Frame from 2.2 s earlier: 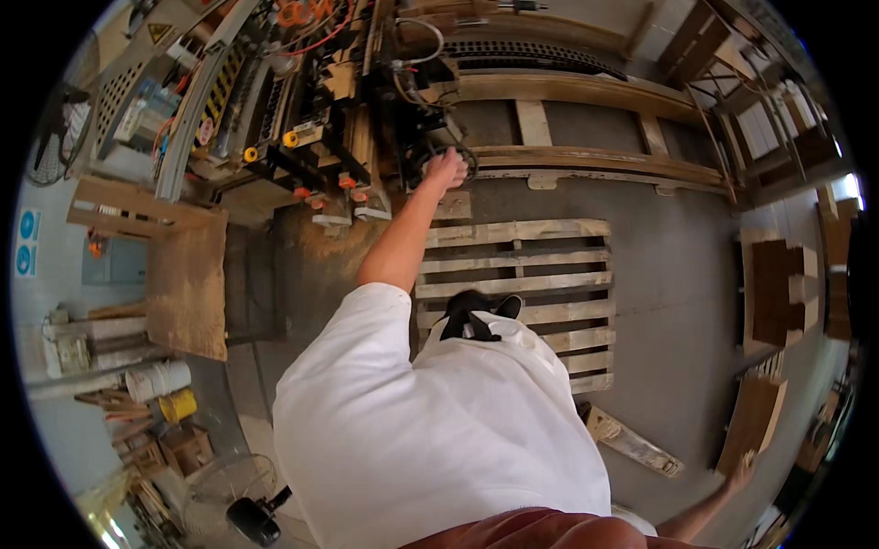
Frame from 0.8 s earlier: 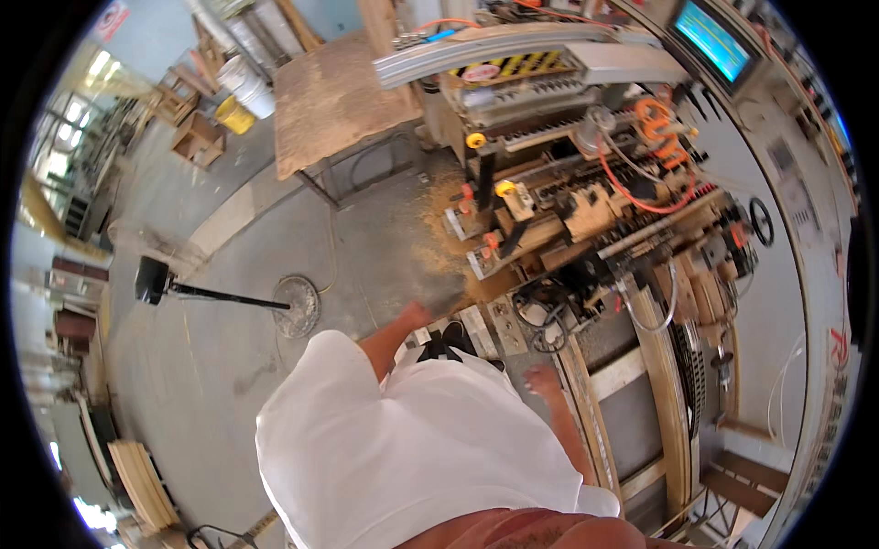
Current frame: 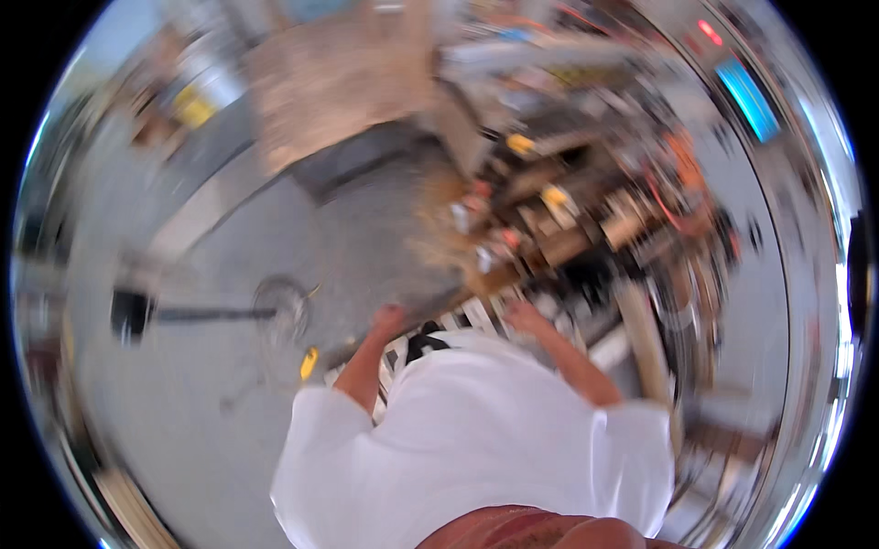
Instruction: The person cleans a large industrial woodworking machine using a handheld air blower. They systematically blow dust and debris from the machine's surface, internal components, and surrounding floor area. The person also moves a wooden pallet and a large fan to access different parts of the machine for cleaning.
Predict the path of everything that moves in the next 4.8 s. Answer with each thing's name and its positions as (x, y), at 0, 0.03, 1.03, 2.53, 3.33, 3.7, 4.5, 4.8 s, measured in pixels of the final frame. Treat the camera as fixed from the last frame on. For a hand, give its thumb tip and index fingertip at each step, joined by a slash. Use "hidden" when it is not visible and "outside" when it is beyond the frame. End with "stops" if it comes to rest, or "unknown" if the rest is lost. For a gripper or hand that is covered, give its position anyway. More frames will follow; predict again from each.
long tan air hose: hidden hidden hidden (654, 343) (652, 376) (661, 390) (684, 358) (677, 383)
short tan air hose: hidden hidden (590, 292) (598, 288) (585, 272) (599, 286) (640, 314) (633, 322)
left hand: (399, 310)/(397, 314) (394, 312)/(392, 316) (459, 351)/(453, 351) (612, 319)/(619, 334) (532, 271)/(533, 280) (562, 294)/(555, 282) (628, 398)/(612, 403) (630, 425)/(618, 420)
right hand: (503, 317)/(507, 311) (502, 318)/(506, 310) (596, 325)/(610, 315) (613, 344)/(598, 359) (611, 397)/(609, 388) (622, 388)/(626, 384) (637, 403)/(637, 389) (638, 423)/(638, 415)

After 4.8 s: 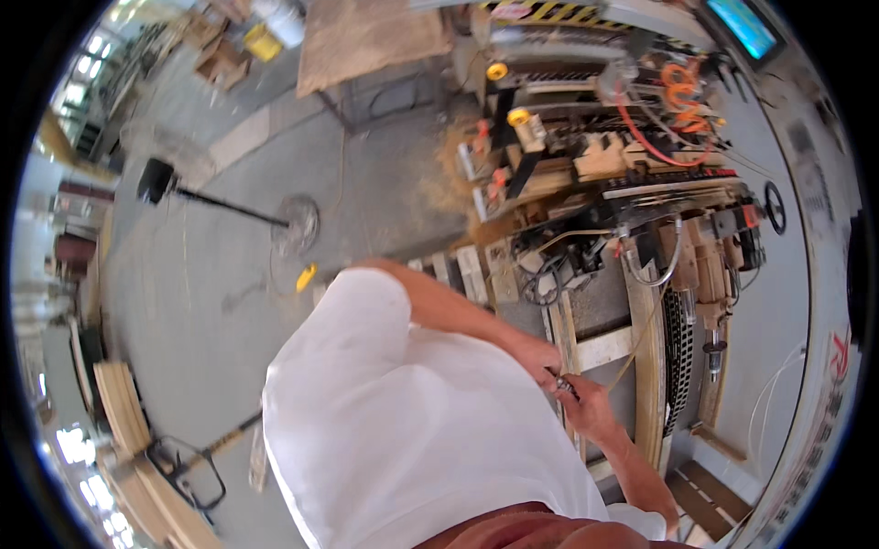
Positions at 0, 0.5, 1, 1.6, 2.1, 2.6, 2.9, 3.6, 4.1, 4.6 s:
long tan air hose: (630, 357) (670, 346) hidden hidden hidden hidden hidden hidden hidden hidden
left hand: (550, 392)/(540, 383) (590, 353)/(589, 340) (374, 255)/(370, 262) (320, 194)/(321, 201) (286, 128)/(286, 134) (258, 101)/(257, 105) (252, 87)/(250, 93) (261, 43)/(260, 46) outside outside
right hand: (560, 394)/(565, 384) (639, 366)/(642, 359) (532, 320)/(535, 316) (426, 180)/(427, 183) (333, 79)/(336, 79) (302, 76)/(303, 78) (298, 62)/(300, 64) (318, 7)/(319, 10) (329, 0)/(329, 3) outside

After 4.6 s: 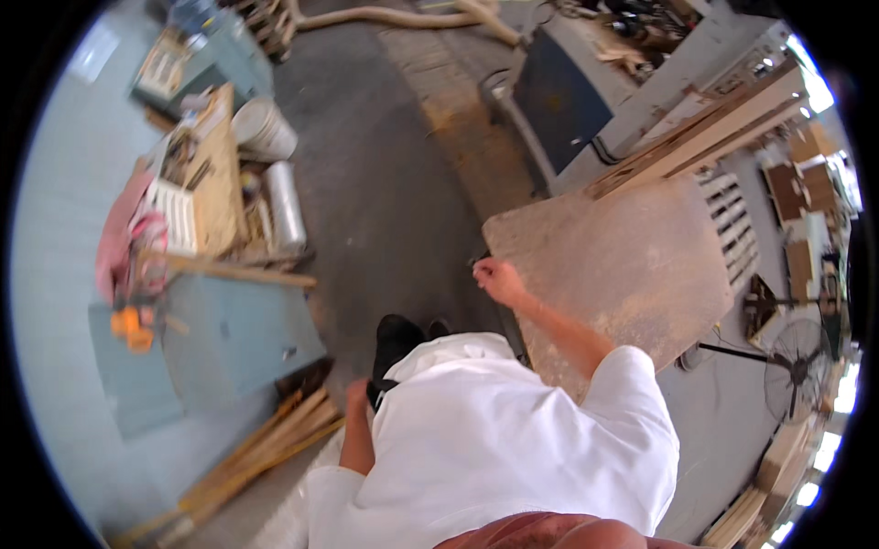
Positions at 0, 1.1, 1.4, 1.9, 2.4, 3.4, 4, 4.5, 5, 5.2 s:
long tan air hose: hidden (477, 131) (477, 131) (477, 131) (477, 131) (543, 38) outside outside outside outside
left hand: (366, 376)/(369, 376) (317, 129)/(317, 133) (317, 93)/(315, 96) (363, 14)/(362, 18) (388, 0)/(386, 4) outside outside outside outside outside
right hand: (479, 272)/(478, 271) (439, 134)/(446, 137) (439, 39)/(440, 44) (418, 72)/(415, 75) (469, 22)/(470, 28) (539, 46)/(545, 52) outside (337, 23)/(336, 28) outside outside

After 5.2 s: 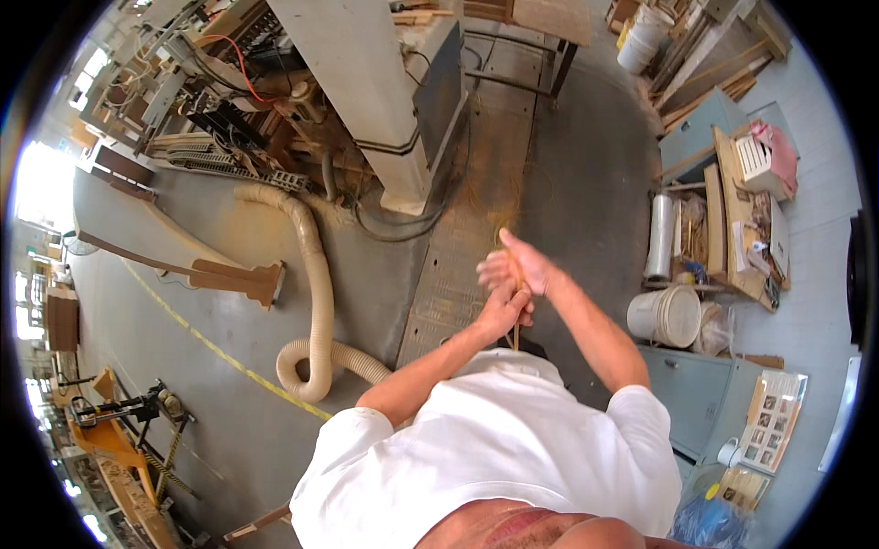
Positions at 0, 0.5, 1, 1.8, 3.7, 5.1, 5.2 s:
air blow gun with red nozzle: hidden hidden hidden outside hidden (475, 24) (478, 18)
long tan air hose: (516, 288) (612, 220) (617, 183) (642, 82) (543, 53) (531, 95) (526, 96)
left hand: (524, 290)/(526, 295) (529, 273)/(528, 272) (474, 253)/(472, 250) outside unknown
right hand: (511, 235)/(496, 256) (651, 138)/(649, 143) (693, 140)/(693, 144) (660, 50)/(655, 53) (581, 41)/(577, 45) (518, 14)/(505, 2) (509, 15)/outside

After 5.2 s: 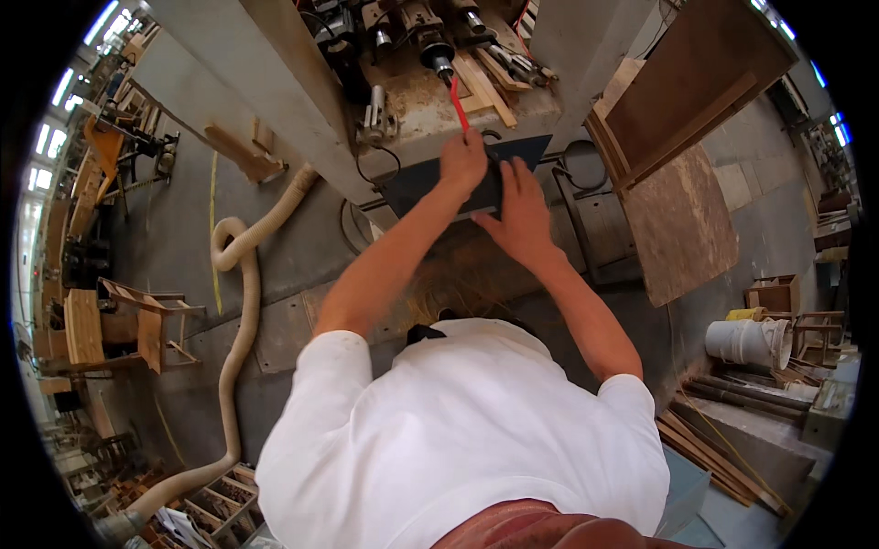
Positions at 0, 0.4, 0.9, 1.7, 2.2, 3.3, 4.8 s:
air blow gun with red nozzle: (483, 167) (544, 73) (516, 41) (446, 54) (529, 108) (729, 422) (771, 285)
long tan air hose: (446, 291) (518, 201) (525, 153) (521, 160) (533, 258) (615, 336) (716, 328)
left hand: (472, 128)/(476, 150) (429, 195)/(425, 195) (417, 327)/(418, 334) (397, 344)/(398, 345) (411, 323)/(406, 315) (547, 215)/(528, 219) (735, 224)/(729, 218)
right hand: (489, 206)/(512, 163) (535, 68)/(530, 89) (510, 41)/(509, 60) (439, 65)/(451, 67) (534, 121)/(527, 141) (740, 419)/(740, 411) (776, 281)/(772, 279)

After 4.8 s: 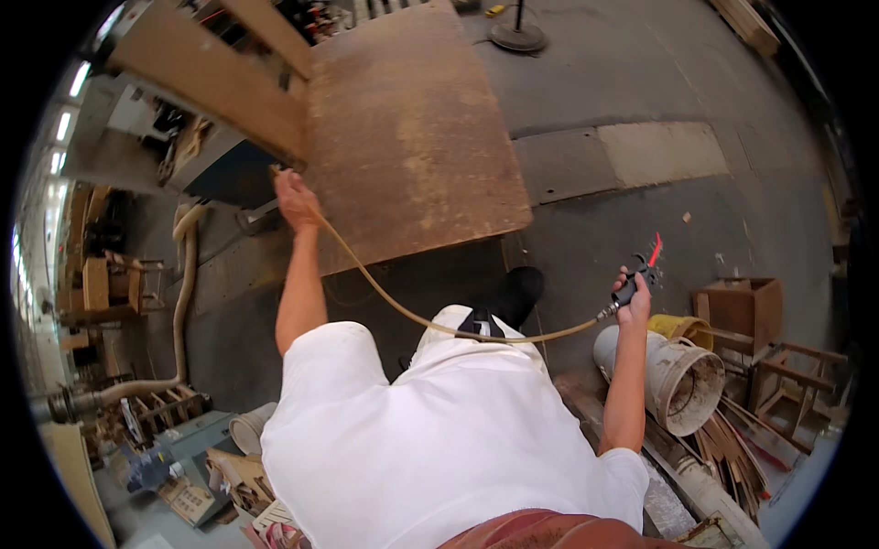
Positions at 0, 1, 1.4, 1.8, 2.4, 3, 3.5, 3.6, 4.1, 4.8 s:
air blow gun with red nozzle: (635, 280) (618, 89) outside outside (346, 2) (319, 9) (314, 4) (310, 5) (301, 9) (304, 12)
long tan air hose: (439, 328) (580, 106) (573, 49) (510, 2) outside outside outside outside outside outside
left hand: (294, 175)/(291, 171) (517, 82)/(514, 94) (477, 40)/(483, 51) (434, 18)/(442, 26) outside outside/(406, 3) (363, 8)/(365, 13) (361, 10)/(363, 14) (360, 3)/(362, 7) outside/(361, 1)
right hand: (638, 272)/(626, 267) (616, 83)/(608, 86) outside outside outside/(350, 1) (325, 6)/(324, 7) (325, 4)/(323, 4) (316, 5)/(316, 6) (304, 8)/(305, 11) (312, 12)/(311, 12)

